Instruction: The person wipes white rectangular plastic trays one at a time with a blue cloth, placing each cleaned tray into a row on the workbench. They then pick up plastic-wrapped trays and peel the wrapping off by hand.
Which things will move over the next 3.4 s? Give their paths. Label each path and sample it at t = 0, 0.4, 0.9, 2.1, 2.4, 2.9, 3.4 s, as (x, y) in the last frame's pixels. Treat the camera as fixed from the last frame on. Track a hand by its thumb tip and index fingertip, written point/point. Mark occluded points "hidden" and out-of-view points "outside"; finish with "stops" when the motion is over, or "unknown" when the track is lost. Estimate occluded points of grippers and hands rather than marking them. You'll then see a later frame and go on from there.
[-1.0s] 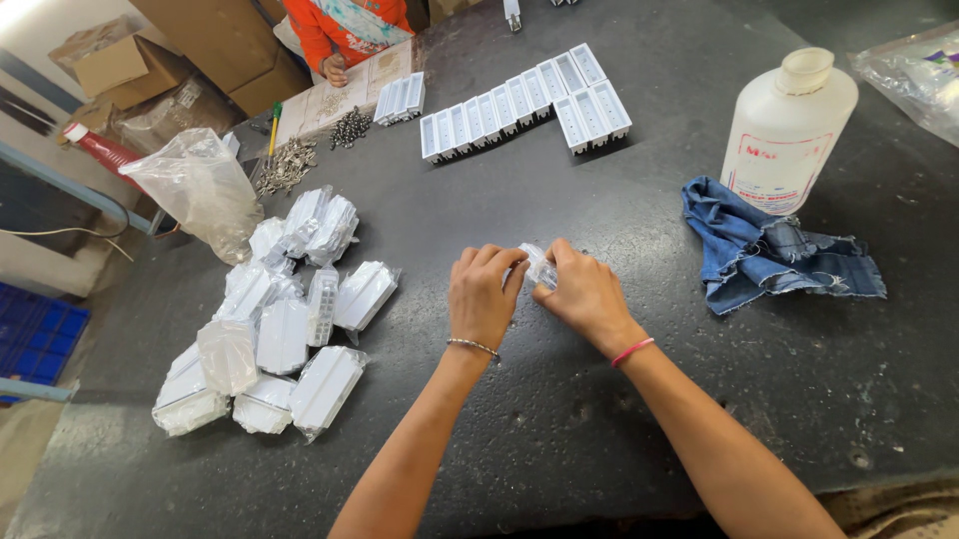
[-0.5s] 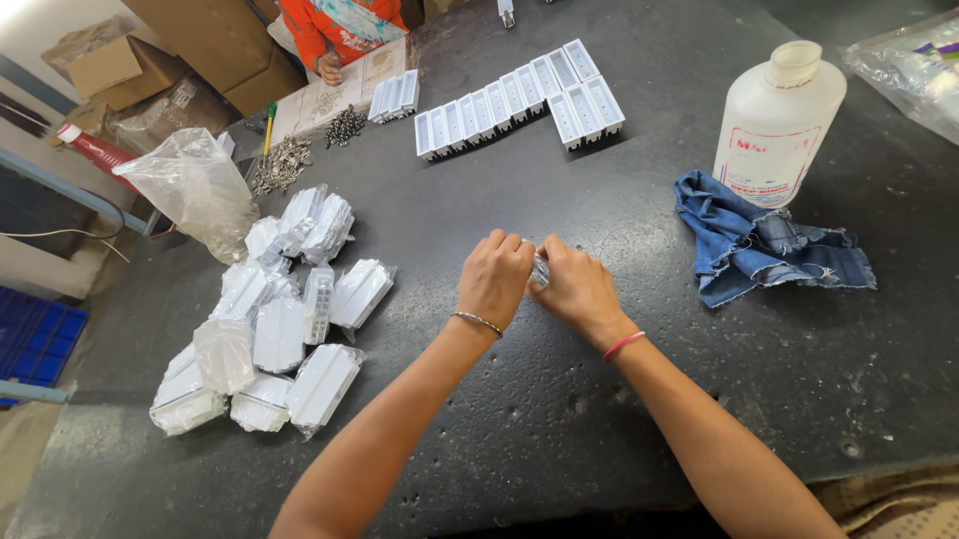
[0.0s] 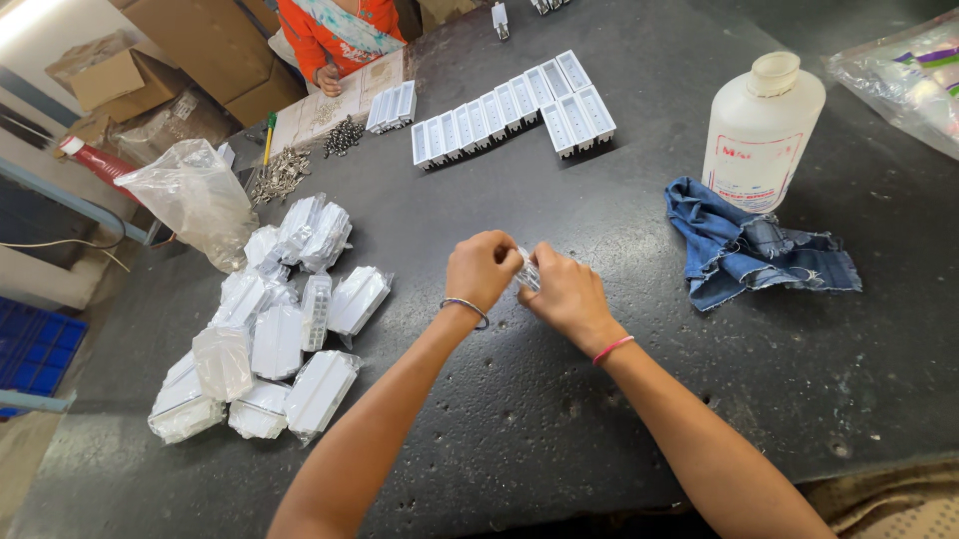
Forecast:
plastic-wrapped white tray: (527, 273) (532, 288) (530, 291) (524, 280) (525, 279) (531, 287) (527, 292)
left hand: (513, 252)/(510, 250) (499, 254)/(505, 254) (509, 279)/(511, 267) (491, 262)/(492, 263) (488, 263)/(488, 263) (500, 272)/(500, 267) (504, 275)/(503, 278)
right hand: (521, 288)/(538, 261) (516, 273)/(530, 266) (538, 267)/(531, 262) (554, 258)/(547, 258) (556, 256)/(551, 256) (529, 272)/(529, 260) (522, 282)/(528, 274)

